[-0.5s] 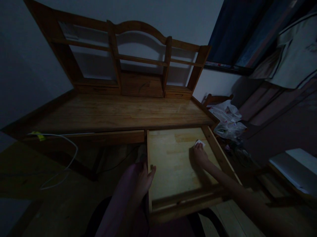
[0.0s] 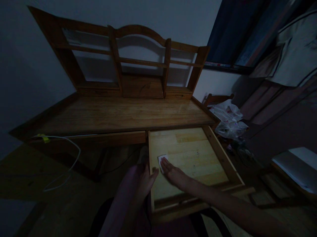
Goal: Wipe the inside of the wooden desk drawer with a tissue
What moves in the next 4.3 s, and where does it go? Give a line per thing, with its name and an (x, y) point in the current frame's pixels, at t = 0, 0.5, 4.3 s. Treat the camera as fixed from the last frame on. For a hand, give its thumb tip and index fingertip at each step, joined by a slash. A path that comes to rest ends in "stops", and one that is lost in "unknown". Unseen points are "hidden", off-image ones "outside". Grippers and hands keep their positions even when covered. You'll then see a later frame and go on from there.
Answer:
wooden desk drawer: (186, 168) (186, 168) (182, 144)
white tissue: (162, 161) (218, 168) (229, 151)
right hand: (169, 172)/(160, 163) (211, 175)/(206, 171) (221, 151)/(225, 150)

